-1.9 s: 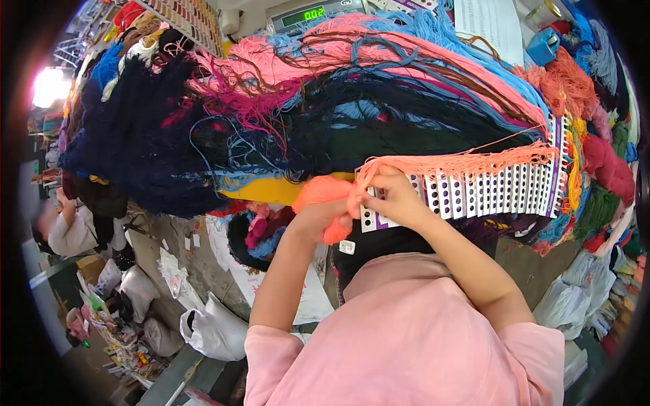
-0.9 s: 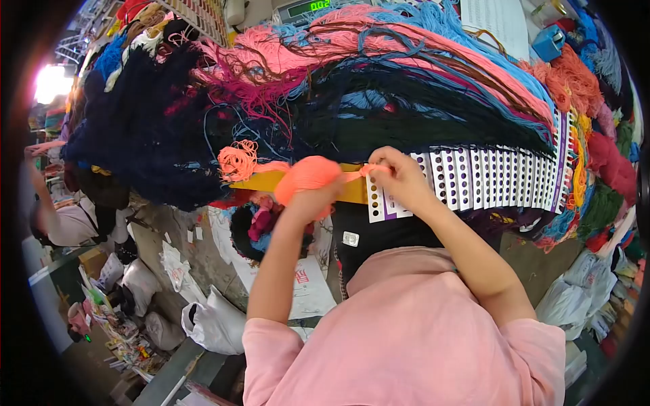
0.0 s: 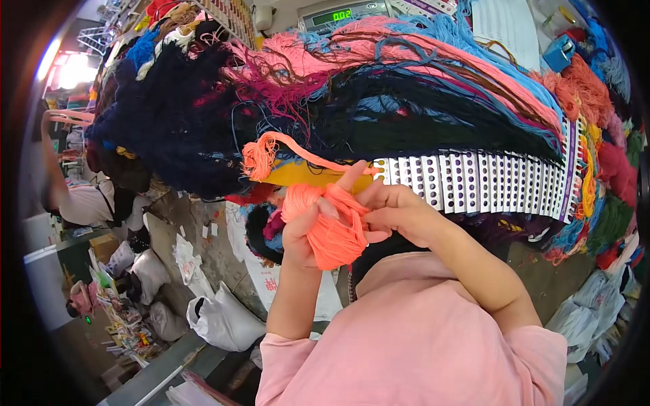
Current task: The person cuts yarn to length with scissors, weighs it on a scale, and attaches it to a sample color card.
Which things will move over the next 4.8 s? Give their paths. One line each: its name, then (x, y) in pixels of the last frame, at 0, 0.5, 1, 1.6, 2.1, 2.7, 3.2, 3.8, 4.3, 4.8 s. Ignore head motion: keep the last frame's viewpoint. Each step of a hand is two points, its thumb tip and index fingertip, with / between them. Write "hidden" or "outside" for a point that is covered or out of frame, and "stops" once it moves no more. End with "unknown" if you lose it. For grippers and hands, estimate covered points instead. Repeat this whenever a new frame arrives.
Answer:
coral yarn bundle: (325, 225) (316, 231) (266, 235) (344, 181) (335, 181) (358, 181) (334, 184) (338, 179) (250, 196) (341, 233)
length of coral yarn: hidden (407, 171) (575, 122) (494, 143) (485, 151) (489, 151) (450, 155) (282, 159) (307, 164) (303, 162)
left hand: (312, 204)/(328, 221) (289, 222)/(306, 225) (272, 208)/(276, 211) (386, 178)/(388, 185) (365, 173)/(371, 176) (394, 186)/(399, 179) (345, 163)/(352, 165) (377, 178)/(375, 174) (227, 168)/(234, 166) (329, 214)/(337, 239)
right hand: (368, 213)/(357, 213) (457, 154)/(450, 161) (536, 124)/(534, 117) (394, 196)/(400, 169) (404, 192)/(405, 170) (413, 174)/(411, 164) (396, 176)/(392, 169) (396, 171)/(391, 168) (387, 186)/(387, 164) (380, 224)/(370, 226)

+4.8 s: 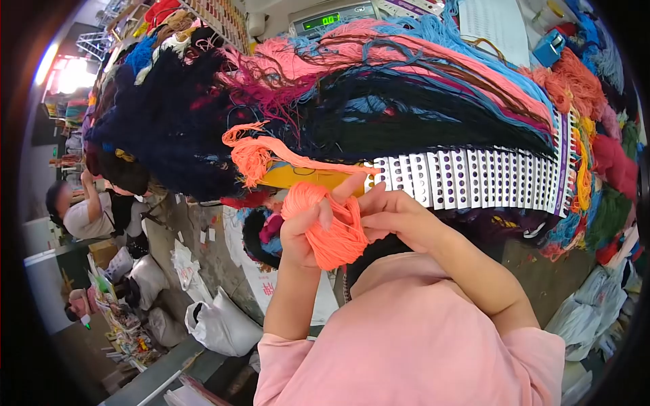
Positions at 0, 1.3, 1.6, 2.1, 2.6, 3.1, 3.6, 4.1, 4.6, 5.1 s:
coral yarn bundle: (325, 225) (277, 220) (348, 182) (348, 179) (332, 181) (353, 180) (249, 184) (328, 171) (286, 215) (342, 215)
length of coral yarn: hidden (537, 120) (500, 128) (489, 135) (479, 145) (474, 144) (309, 165) (285, 157) (299, 114) (299, 114)
left hand: (313, 207)/(321, 231) (302, 191)/(308, 195) (390, 182)/(390, 186) (379, 174)/(385, 177) (349, 177)/(370, 169) (379, 177)/(384, 172) (212, 152)/(218, 149) (351, 163)/(350, 164) (248, 192)/(273, 183) (335, 198)/(357, 210)
right hand: (366, 217)/(356, 220) (474, 140)/(471, 138) (411, 174)/(414, 162) (404, 191)/(402, 170) (404, 181)/(405, 168) (397, 176)/(391, 176) (399, 181)/(393, 175) (395, 173)/(394, 163) (391, 180)/(391, 167) (377, 218)/(370, 219)

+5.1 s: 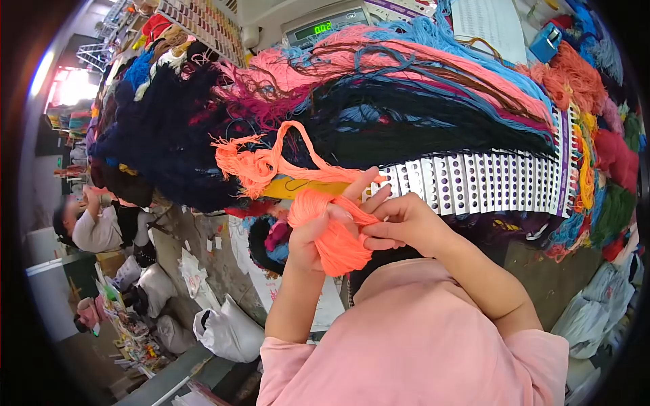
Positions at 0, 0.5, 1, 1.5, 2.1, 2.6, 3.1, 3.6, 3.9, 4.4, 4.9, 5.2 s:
coral yarn bundle: (330, 229) (335, 236) (321, 243) (281, 243) (350, 191) (341, 186) (358, 190) (350, 190) (260, 199) (338, 181) (295, 237) (334, 244)
length of coral yarn: hidden (365, 213) (408, 189) (584, 135) (497, 150) (493, 148) (491, 150) (468, 154) (317, 173) (296, 165) (308, 177) (308, 177)
white punched sample card: hidden hidden (414, 194) (414, 194) (401, 189) (408, 195) (406, 202) (412, 202) (411, 204) (413, 203) (402, 204) hidden
left hand: (324, 213)/(345, 225) (327, 228)/(352, 238) (296, 238)/(318, 236) (286, 213)/(294, 211) (394, 186)/(395, 190) (379, 178)/(389, 179) (395, 190)/(401, 187) (370, 178)/(375, 177) (220, 163)/(224, 163) (364, 174)/(363, 173) (264, 217)/(280, 217) (322, 223)/(339, 240)
right hand: (370, 229)/(364, 230) (377, 221)/(372, 222) (478, 162)/(470, 171) (543, 133)/(539, 121) (402, 206)/(406, 172) (414, 195)/(411, 176) (417, 181)/(414, 171) (404, 184)/(399, 179) (404, 188)/(401, 183) (403, 183)/(401, 172) (389, 194)/(387, 178) (372, 238)/(362, 237)

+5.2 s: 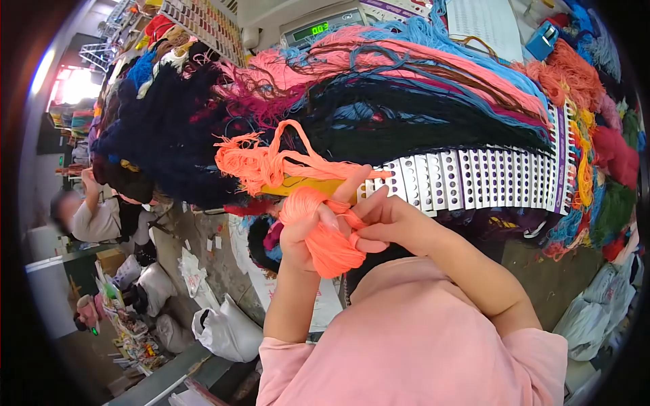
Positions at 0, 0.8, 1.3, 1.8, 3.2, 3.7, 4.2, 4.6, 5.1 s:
coral yarn bundle: (322, 231) (324, 245) (274, 246) (360, 186) (369, 182) (310, 197) (350, 180) (276, 197) (332, 240)
length of coral yarn: hidden (373, 209) (597, 126) (513, 127) (501, 139) (415, 163) (298, 165) (325, 175) (315, 168)
white punched sample card: hidden hidden (422, 185) (413, 192) (416, 195) (417, 201) (415, 198) (407, 196) (410, 193)
left hand: (311, 212)/(327, 227) (308, 245)/(335, 257) (221, 247)/(225, 242) (406, 184)/(403, 188) (407, 181)/(412, 170) (293, 157)/(300, 158) (384, 177)/(385, 177) (265, 165)/(270, 163) (319, 217)/(345, 223)
right hand: (363, 230)/(354, 229) (392, 213)/(385, 211) unknown

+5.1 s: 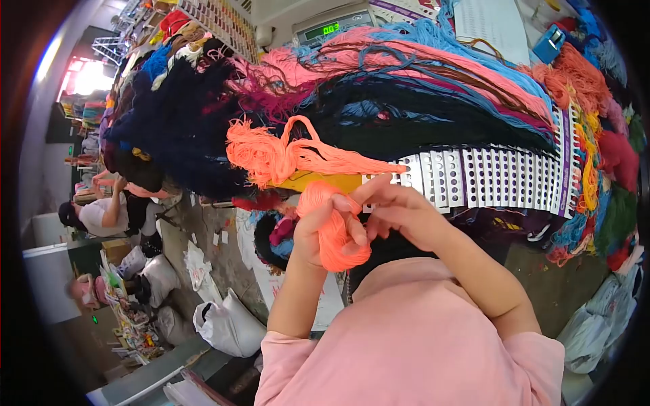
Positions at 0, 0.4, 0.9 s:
coral yarn bundle: (332, 225) (306, 233) (311, 205)
length of coral yarn: hidden (437, 171) (551, 111)
left hand: (320, 203)/(345, 209) (262, 207)/(284, 198) (355, 175)/(368, 178)
right hand: (376, 213)/(363, 208) (511, 147)/(493, 138) (491, 135)/(489, 136)

